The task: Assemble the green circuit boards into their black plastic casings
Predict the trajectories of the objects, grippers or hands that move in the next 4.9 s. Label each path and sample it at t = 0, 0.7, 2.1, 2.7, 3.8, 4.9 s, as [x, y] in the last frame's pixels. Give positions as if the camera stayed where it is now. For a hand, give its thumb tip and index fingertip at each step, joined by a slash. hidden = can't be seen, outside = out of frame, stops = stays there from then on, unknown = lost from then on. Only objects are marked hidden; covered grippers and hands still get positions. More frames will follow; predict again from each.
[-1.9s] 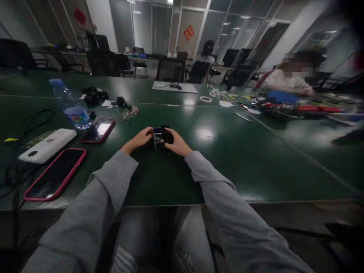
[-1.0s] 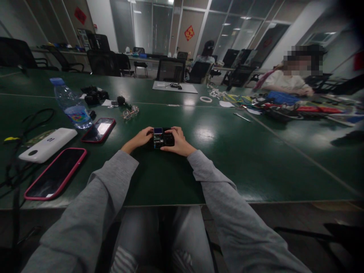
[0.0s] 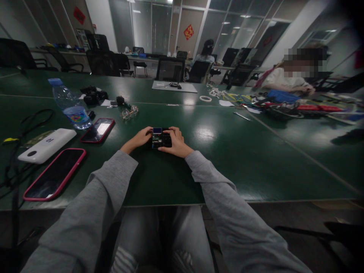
green circuit board with small display: [158, 137] [157, 137] [155, 136] [153, 134] [154, 135] [151, 130]
black plastic casing: [166, 140] [166, 139] [173, 131] [180, 129] [175, 131] [176, 130]
left hand: [152, 134]/[157, 131] [152, 134]/[157, 131] [156, 142]/[155, 129] [149, 140]/[150, 131] [148, 130]/[141, 140] [145, 125]/[143, 130]
right hand: [159, 150]/[164, 132] [159, 150]/[163, 132] [176, 137]/[177, 127] [182, 132]/[187, 126] [183, 126]/[183, 130] [183, 128]/[183, 128]

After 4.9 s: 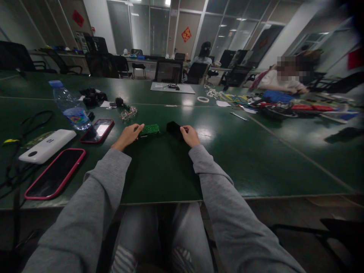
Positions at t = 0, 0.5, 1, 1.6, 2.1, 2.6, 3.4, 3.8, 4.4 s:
black plastic casing: [175, 130] [175, 130] [175, 129] [174, 129] [278, 151] [289, 154] [260, 138] [249, 133] [175, 137]
left hand: [144, 126]/[142, 130] [148, 137]/[145, 127] [150, 137]/[148, 124] [145, 135]/[148, 124] [146, 134]/[148, 126] [141, 137]/[148, 127] [143, 136]/[149, 128] [142, 136]/[148, 127] [142, 128]/[147, 120]
right hand: [181, 128]/[181, 128] [179, 128]/[182, 127] [177, 130]/[183, 125] [172, 135]/[176, 125] [257, 149]/[263, 143] [257, 136]/[275, 128] unknown

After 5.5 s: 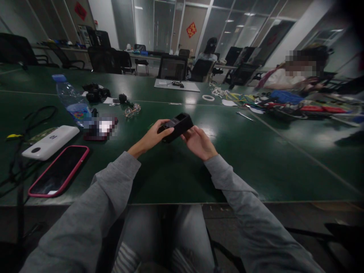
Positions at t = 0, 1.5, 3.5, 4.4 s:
green circuit board with small display: [158, 133] [158, 133] hidden [168, 136]
black plastic casing: [176, 127] [337, 177] hidden [167, 131]
left hand: [173, 130]/[171, 123] [146, 118]/[148, 116] [153, 123]/[156, 124] [164, 134]/[165, 129]
right hand: [192, 126]/[186, 123] [230, 126]/[237, 110] unknown

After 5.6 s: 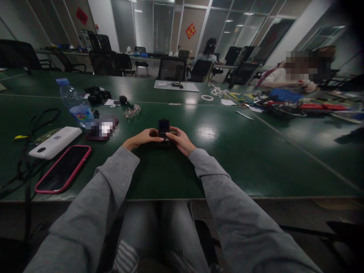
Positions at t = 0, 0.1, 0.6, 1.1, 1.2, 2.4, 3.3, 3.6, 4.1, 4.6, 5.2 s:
left hand: [162, 140]/[162, 135] [162, 139]/[162, 135] [163, 140]/[161, 134] [162, 139]/[162, 134] [162, 137]/[162, 133] [163, 134]/[162, 131] [163, 133]/[161, 131] [163, 134]/[161, 129] [163, 133]/[162, 129] [163, 130]/[162, 129] [155, 124]/[156, 124]

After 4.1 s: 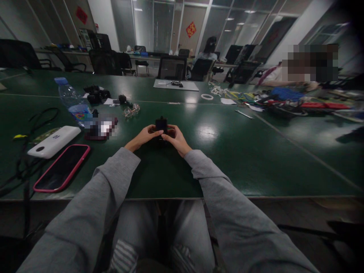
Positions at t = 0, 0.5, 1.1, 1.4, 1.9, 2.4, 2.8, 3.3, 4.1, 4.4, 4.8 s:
left hand: [162, 132]/[161, 128] [161, 129]/[161, 128] [154, 123]/[155, 123] [154, 124]/[155, 123] [158, 129]/[156, 126] [158, 139]/[157, 127] [157, 130]/[157, 127] [157, 133]/[156, 127] [157, 140]/[157, 128] [157, 138]/[157, 128] [154, 134]/[151, 132]
right hand: [162, 135]/[166, 127] [169, 128]/[170, 127] [165, 138]/[166, 127] [166, 131]/[169, 125] [166, 135]/[168, 133] [165, 141]/[166, 129] [168, 133]/[169, 130] [167, 135]/[169, 131] [168, 140]/[167, 130] [168, 140]/[166, 129] [164, 138]/[164, 129]

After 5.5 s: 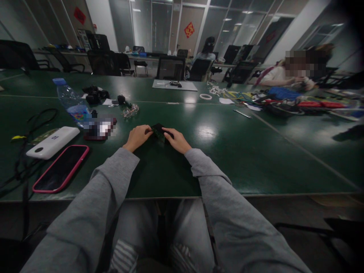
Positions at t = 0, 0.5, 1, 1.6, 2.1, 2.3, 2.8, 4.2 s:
black plastic casing: [164, 133] [180, 125] [181, 126] [180, 125] [180, 125] [180, 125] [180, 125] [172, 128]
left hand: [153, 132]/[152, 132] [151, 131]/[150, 132] [151, 129]/[147, 127] [155, 130]/[152, 136] [158, 132]/[154, 139] [156, 133]/[155, 138] [151, 135]/[151, 134] [163, 138]/[155, 125]
right hand: [166, 133]/[162, 128] [183, 127]/[183, 123] [190, 124]/[189, 119] [185, 126]/[183, 122] [185, 127]/[182, 122] [185, 127]/[182, 123] [185, 127]/[183, 122] [173, 132]/[179, 123]

